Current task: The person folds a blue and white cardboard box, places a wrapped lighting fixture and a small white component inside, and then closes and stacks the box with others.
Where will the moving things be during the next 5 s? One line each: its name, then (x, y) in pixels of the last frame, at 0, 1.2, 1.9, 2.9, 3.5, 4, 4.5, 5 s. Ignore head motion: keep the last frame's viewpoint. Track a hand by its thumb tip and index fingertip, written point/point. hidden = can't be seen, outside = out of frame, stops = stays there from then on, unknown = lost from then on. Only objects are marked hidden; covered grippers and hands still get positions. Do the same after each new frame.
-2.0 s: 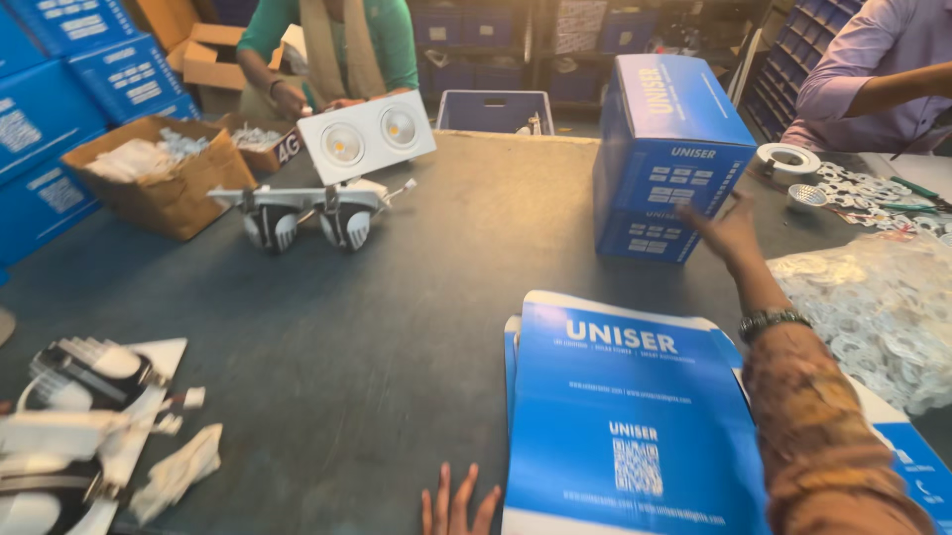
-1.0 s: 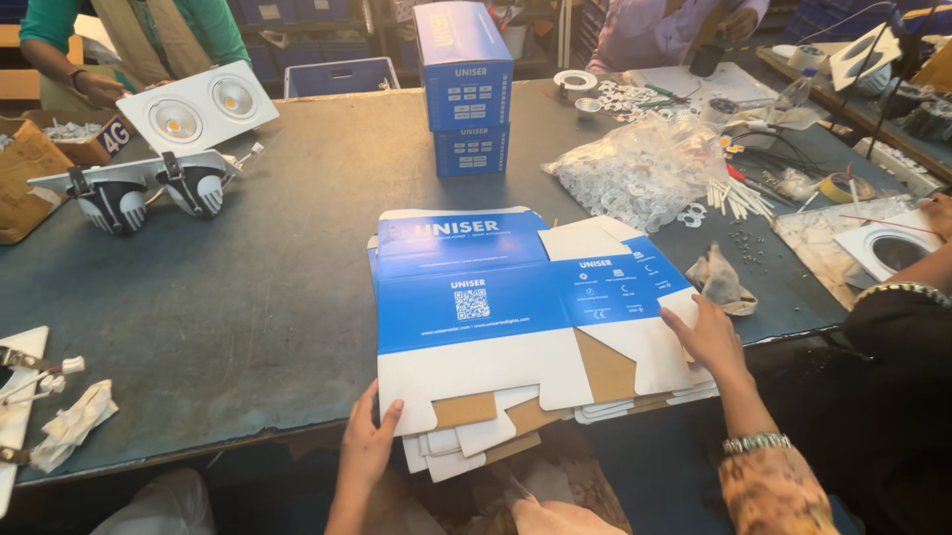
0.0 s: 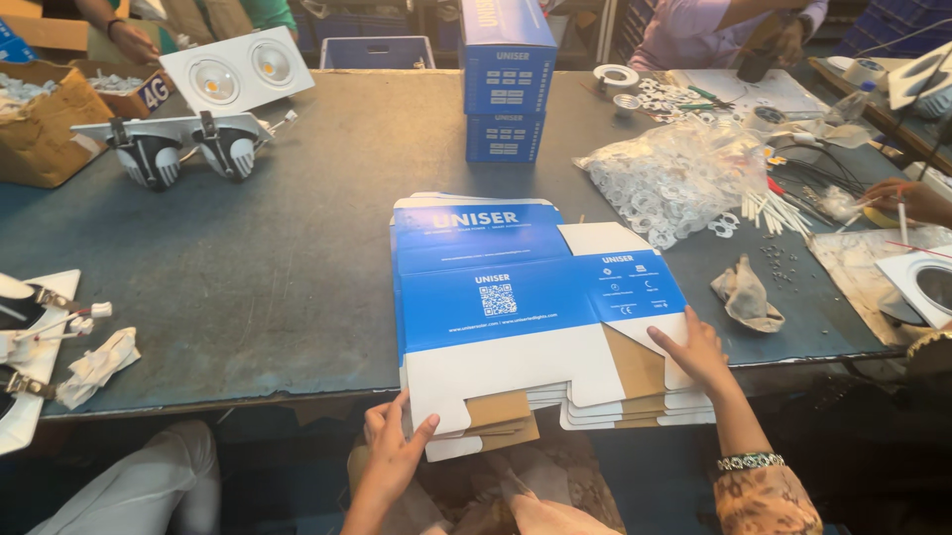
blue and white folding cardboard box: (533, 309) (487, 320) (489, 302) (423, 106) (540, 154) (542, 150) (510, 250) (539, 257)
stack of flat box blanks: (533, 342) (486, 347) (494, 378) stops
left hand: (432, 419)/(401, 390) (403, 423)/(418, 407) (449, 386)/(430, 356) (317, 146)/(300, 125) (389, 258)/(386, 246) (388, 237)/(378, 225) (414, 368)/(418, 352) (433, 390)/(433, 367)
right hand: (648, 333)/(686, 305) (628, 364)/(655, 334) (648, 354)/(655, 337) (657, 100)/(701, 29) (546, 70)/outside (504, 90)/outside (502, 224)/(517, 126) (480, 195)/(484, 102)

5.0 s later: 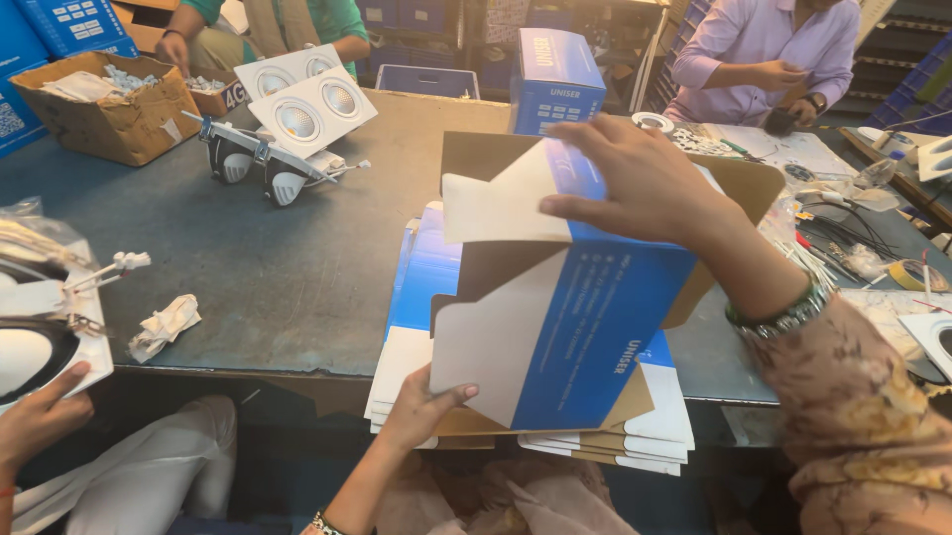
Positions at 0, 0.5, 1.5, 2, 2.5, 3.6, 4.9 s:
blue and white folding cardboard box: (573, 282) (584, 292) (850, 480) (572, 470) (544, 497) (567, 484) (589, 462)
left hand: (471, 387)/(472, 367) (484, 399)/(481, 380) (793, 513)/(788, 441) outside (340, 382)/(289, 317) (401, 486)/(416, 401) (467, 526)/(505, 413)
right hand: (549, 209)/(559, 134) (504, 190)/(533, 144) outside (675, 361)/(665, 362) (670, 413)/(652, 399) outside/(786, 485) (801, 474)/(716, 404)

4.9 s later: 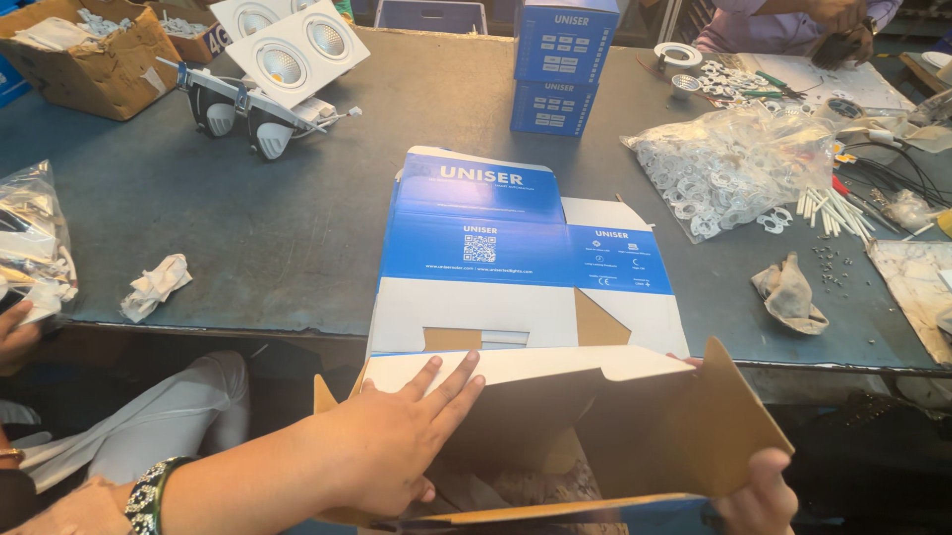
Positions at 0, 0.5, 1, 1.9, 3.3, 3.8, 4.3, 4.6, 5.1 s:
blue and white folding cardboard box: (558, 431) (551, 435) (511, 433) (491, 459) (513, 469) (507, 475) stops
left hand: (424, 498)/(469, 382) outside/(471, 423) (417, 522)/(474, 432) (326, 433)/(341, 332) (476, 490)/(448, 405) (461, 500)/(462, 389) (453, 498)/(464, 400) (446, 489)/(466, 399) (423, 453)/(464, 393)
right hand: (786, 446)/(704, 367) (784, 445)/(687, 364) (740, 459)/(636, 336) (564, 499)/(560, 368) (563, 497)/(552, 371) (556, 506)/(545, 383) (557, 504)/(548, 392) (559, 500)/(551, 392) (560, 494)/(550, 389)

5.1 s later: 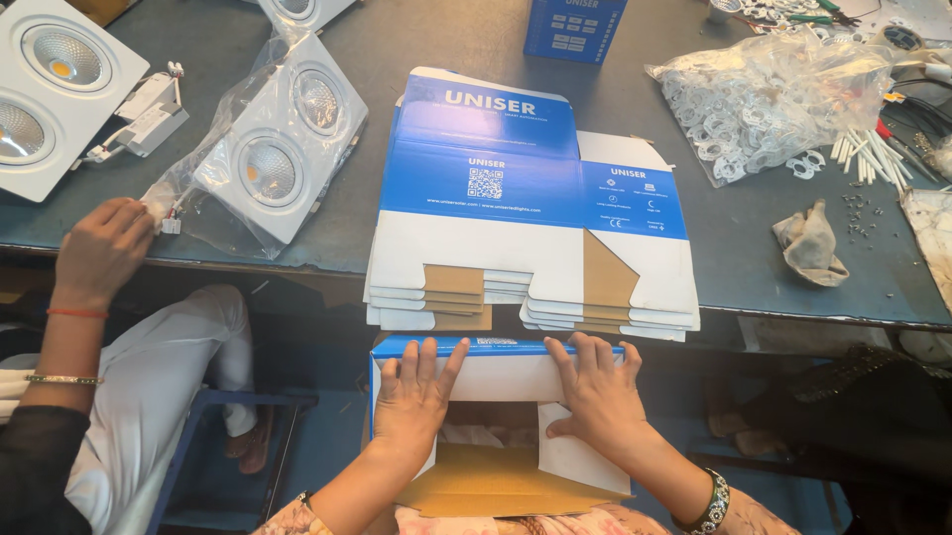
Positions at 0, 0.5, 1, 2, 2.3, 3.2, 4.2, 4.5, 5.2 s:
blue and white folding cardboard box: (498, 421) (493, 429) (498, 428) (505, 437) (495, 438) (494, 439) (490, 445) (502, 448) (491, 362)
left hand: (417, 394)/(460, 339) (431, 408)/(434, 342) (429, 409)/(429, 344) (433, 441)/(417, 417) (431, 440)/(416, 423) (437, 437)/(427, 369) (320, 503)/(294, 432) (338, 477)/(346, 412) (303, 396)/(311, 337)
right hand: (551, 439)/(549, 339) (546, 438)/(549, 338) (544, 439)/(544, 341) (503, 420)/(482, 338) (484, 424)/(453, 340) (479, 422)/(458, 334) (630, 408)/(635, 358) (620, 434)/(612, 417) (622, 401)/(602, 377)

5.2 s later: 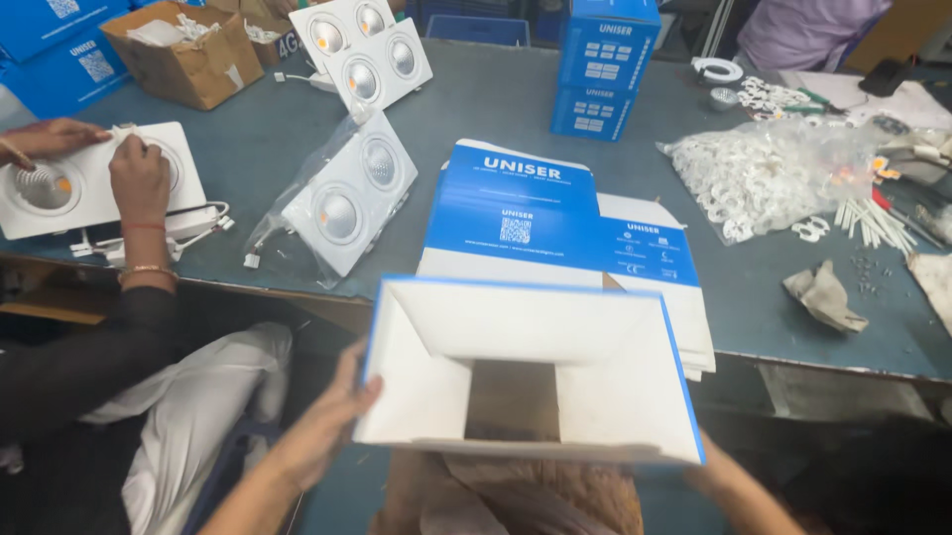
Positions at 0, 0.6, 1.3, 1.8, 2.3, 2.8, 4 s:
blue and white folding cardboard box: (528, 372) (527, 367) (587, 235) (532, 222) (565, 194) (572, 239) (580, 258)
left hand: (378, 368)/(380, 329) (401, 343)/(373, 283) (486, 236)/(481, 200) (500, 270)/(490, 204) (522, 266)/(537, 221) (526, 327)/(539, 222) (493, 331)/(467, 237)
right hand: (652, 426)/(632, 406) (676, 400)/(639, 399) (665, 321)/(777, 234) (602, 304)/(610, 179) (603, 260)/(652, 127) (578, 327)/(583, 216) (672, 328)/(713, 260)

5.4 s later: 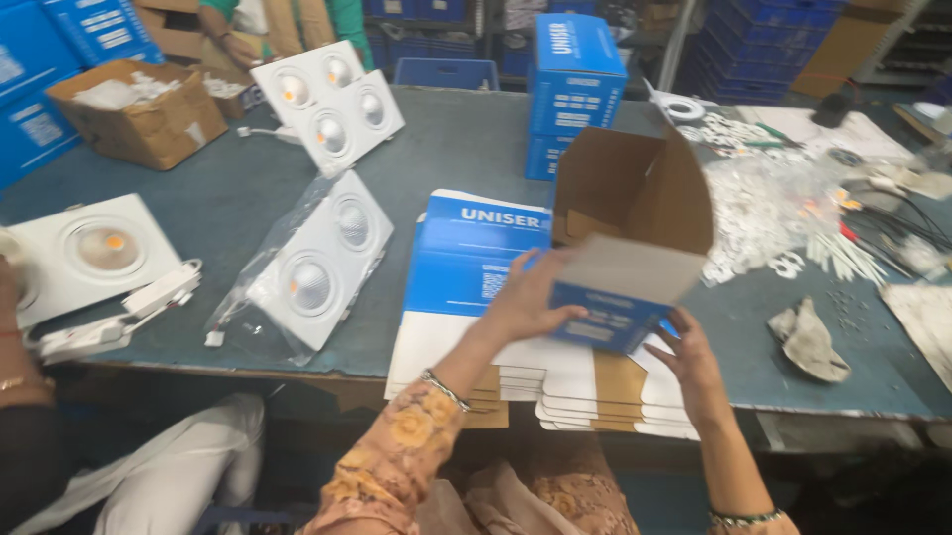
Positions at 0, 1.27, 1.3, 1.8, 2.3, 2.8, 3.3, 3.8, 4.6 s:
blue and white folding cardboard box: (625, 245) (587, 269) (588, 271) (569, 269) (546, 337) (557, 274) (561, 261) (563, 255) (558, 261)
plastic-wrapped white twin light fixture: (323, 257) (331, 257) (334, 259) (276, 196) (771, 271) (570, 276) (557, 277) (547, 275) (544, 279)
left hand: (586, 322)/(573, 252) (332, 250)/(322, 226) (330, 249)/(323, 224) (267, 197)/(247, 162) (609, 249)/(594, 203) (532, 278)/(546, 275) (546, 303)/(527, 306) (560, 319)/(521, 323) (527, 229)/(515, 220)
right hand: (692, 337)/(674, 307) (684, 296)/(684, 263) (685, 296)/(684, 263) (687, 268)/(685, 230) (717, 262)/(698, 230) (694, 282)/(694, 218) (686, 281)/(691, 223) (679, 281)/(688, 217) (601, 260)/(600, 259)

